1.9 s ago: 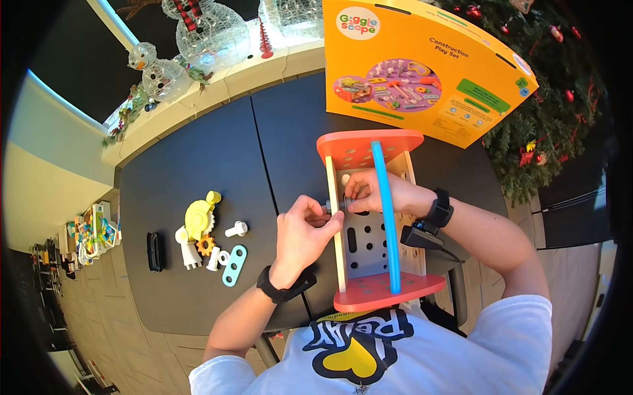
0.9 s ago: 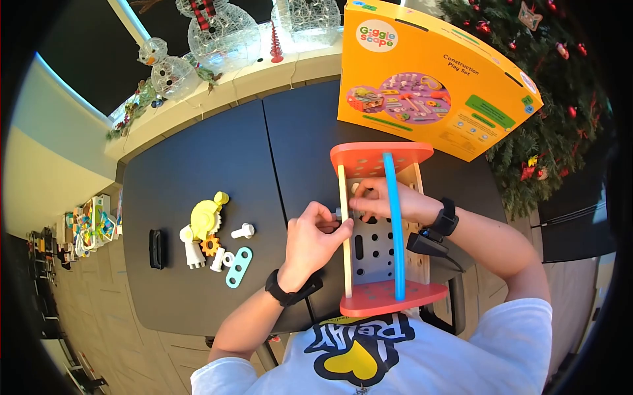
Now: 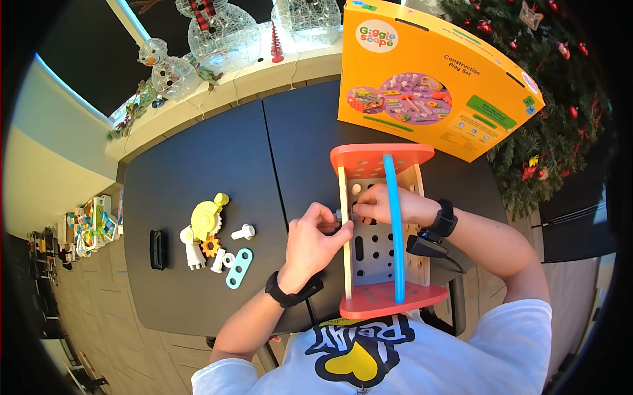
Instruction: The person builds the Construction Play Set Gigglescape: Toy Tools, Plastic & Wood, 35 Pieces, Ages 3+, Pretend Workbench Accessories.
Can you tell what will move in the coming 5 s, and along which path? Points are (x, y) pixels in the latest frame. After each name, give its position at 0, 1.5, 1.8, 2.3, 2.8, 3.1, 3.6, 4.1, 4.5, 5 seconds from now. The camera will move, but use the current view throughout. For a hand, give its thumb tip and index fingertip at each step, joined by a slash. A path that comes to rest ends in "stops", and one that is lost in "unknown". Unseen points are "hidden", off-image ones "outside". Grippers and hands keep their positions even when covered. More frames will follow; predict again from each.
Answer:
wooden toy workbench toolbox with red ends: (382, 234) (382, 235) (381, 234) (382, 234) (377, 223) (351, 219) (348, 218) (344, 240) (338, 196) (332, 175)
gray toy bolt: (339, 214) (340, 214) (340, 213) (341, 213) (342, 203) (344, 199) (346, 194) (346, 212) (346, 144) (366, 177)
gray toy nut: (354, 213) hidden hidden (353, 212) (354, 203) (349, 198) (341, 190) (344, 207) hidden hidden
left hand: (347, 224)/(328, 224) (350, 223)/(330, 224) (347, 224)/(329, 225) (348, 223)/(330, 224) (348, 209)/(336, 200) (337, 193)/(335, 185) (240, 181)/(247, 198) (251, 234)/(283, 255) (237, 202)/(256, 195) (266, 232)/(249, 180)
right hand: (355, 217)/(355, 209) (352, 211)/(358, 213) (351, 208)/(357, 215) (349, 213)/(356, 217) (378, 210)/(372, 202) (409, 198)/(401, 187) (416, 146)/(413, 170) (404, 165)/(389, 179) (430, 141)/(399, 142) (412, 177)/(402, 147)

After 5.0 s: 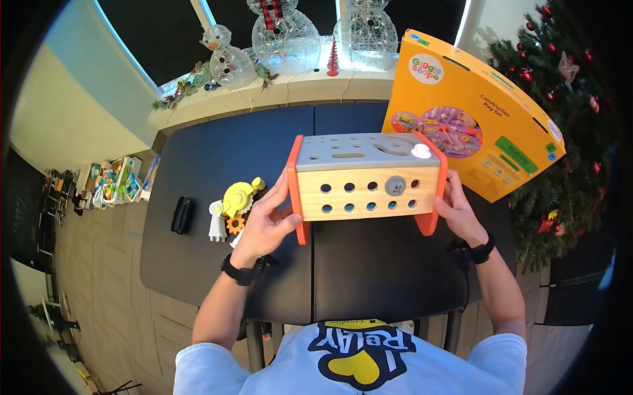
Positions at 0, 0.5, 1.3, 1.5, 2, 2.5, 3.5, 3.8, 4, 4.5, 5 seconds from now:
gray toy bolt: (396, 186) (388, 221) stops
orange toy gear: (235, 224) (235, 224) (235, 224) (235, 224) (239, 222) (239, 222) (259, 234) (307, 254) (319, 252) (317, 266) (322, 265)
smooth white toy peg: (237, 239) (237, 239) (240, 238) (236, 233) (247, 233) (250, 235) (262, 251) (307, 280) (308, 274) (320, 262) (332, 260)
left hand: (296, 217)/(294, 168) (296, 245)/(294, 208) (237, 246)/(232, 240) (231, 241)/(227, 233) (232, 234)/(235, 226) (240, 243)/(245, 233) (257, 256)/(256, 244) (302, 281)/(304, 261) (308, 280)/(307, 253) (304, 274)/(312, 235) (320, 283)/(317, 240)
right hand: (435, 197)/(432, 171) (421, 224)/(428, 199) (425, 231)/(422, 224) (384, 246)/(375, 245) (347, 260)/(333, 261) (335, 268)/(325, 265) (305, 270)/(294, 249) (311, 267)/(294, 239) (326, 268)/(311, 231) (320, 284)/(309, 246) (330, 288)/(321, 247)

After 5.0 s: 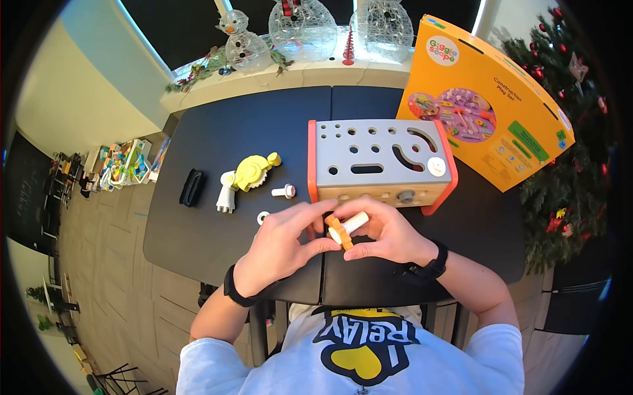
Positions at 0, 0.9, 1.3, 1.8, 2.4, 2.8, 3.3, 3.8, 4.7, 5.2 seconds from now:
orange toy gear: (338, 231) (365, 216) (367, 212) (370, 203) (370, 200) (369, 194) (368, 190) (362, 194) stops
smooth white toy peg: (349, 226) (365, 209) (365, 214) (366, 208) (367, 206) (366, 200) (364, 197) (362, 202) stops
yellow toy circular saw with white base: (249, 173) (249, 173) (249, 173) (249, 173) (249, 173) (249, 173) (249, 173) (249, 173) (250, 174) (242, 119)
left hand: (335, 250)/(336, 203) (365, 230)/(354, 213) (361, 223)/(361, 192) (360, 212)/(362, 173) (359, 209)/(360, 176) (358, 204)/(358, 172) (358, 201)/(363, 169) (308, 164)/(300, 138) (235, 196)/(225, 169) (263, 121)/(242, 94)
right hand: (347, 255)/(339, 212) (370, 234)/(372, 206) (367, 230)/(366, 202) (371, 216)/(371, 197) (375, 211)/(374, 197) (376, 209)/(376, 192) (377, 214)/(382, 190) (428, 163)/(430, 138) (421, 167)/(418, 141) (421, 166)/(418, 140)

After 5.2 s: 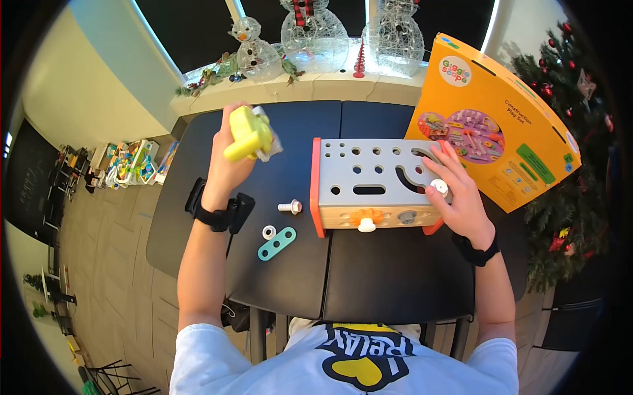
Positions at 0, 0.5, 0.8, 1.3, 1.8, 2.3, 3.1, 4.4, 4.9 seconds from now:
wooden toy workbench toolbox with red ends: (378, 185) (382, 185) (383, 185) (382, 188) (387, 197) (375, 192) (373, 189) (394, 192) (394, 195)
gray toy bolt: (408, 216) (408, 216) (408, 216) (408, 216) (426, 216) (424, 216) (425, 215) (428, 212) (428, 180)
orange toy gear: (367, 217) (367, 217) (367, 217) (367, 217) (388, 225) (387, 226) (387, 221) (390, 219) (384, 184)
smooth white toy peg: (367, 225) (367, 225) (367, 225) (367, 225) (392, 233) (390, 234) (389, 229) (393, 225) (387, 185)
yellow toy circular saw with white base: (251, 134) (334, 139) (340, 143) (335, 151) (366, 158) (386, 152) (385, 144) (366, 141) (336, 100)
white threaded toy bolt: (291, 207) (291, 207) (291, 207) (291, 207) (291, 209) (297, 197) (317, 175) (328, 168) (318, 167)
left hand: (272, 138)/(253, 108) (346, 148)/(333, 105) (343, 149)/(333, 111) (343, 158)/(334, 109) (285, 207)/(287, 195) (293, 202)/(299, 191) (310, 185)/(308, 174) (337, 232)/(336, 186) (328, 217)/(322, 176)
right hand: (428, 190)/(427, 163) (428, 190)/(428, 162) (429, 190)/(428, 162) (432, 188)/(427, 162) (446, 181)/(435, 159) (444, 180)/(436, 155) (445, 179)/(435, 154) (449, 215)/(447, 203) (465, 199)/(460, 173)

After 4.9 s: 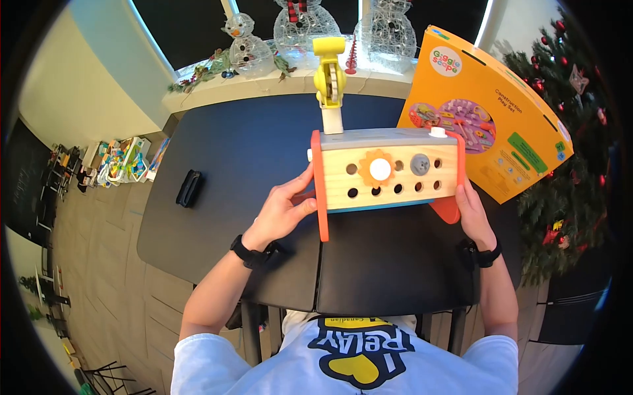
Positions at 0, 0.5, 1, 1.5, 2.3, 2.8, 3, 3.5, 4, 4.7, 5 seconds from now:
wooden toy workbench toolbox with red ends: (388, 176) (376, 168) (368, 176) stops
gray toy bolt: (420, 164) (397, 137) (384, 138) stops
orange toy gear: (377, 168) (354, 140) (344, 142) stops
smooth white toy peg: (380, 169) (354, 131) (345, 134) stops
yellow toy circular saw with white base: (329, 84) (319, 94) (315, 112) stops
white threaded toy bolt: (311, 155) (311, 168) (312, 180) (314, 180) hidden hidden hidden (314, 180) stops
white toy nut: hidden hidden hidden (261, 223) (291, 177) (333, 174) (333, 182) (329, 186) (325, 180) stops
left hand: (320, 203)/(315, 163) (303, 171)/(309, 164) (295, 169)/(305, 179) (261, 218)/(263, 208) (290, 193)/(289, 174) (322, 195)/(326, 170) (318, 193)/(325, 171) (289, 170)/(292, 175) (289, 167)/(293, 177) stops
right hand: (458, 185)/(452, 160) (447, 156)/(435, 138) (435, 151)/(421, 142) (417, 174)/(418, 147) (324, 211)/(317, 172) (336, 185)/(332, 158) (332, 193)/(331, 166) (328, 198)/(332, 184) (326, 186)/(313, 165) (326, 184)/(319, 171) (329, 186)/(323, 175)

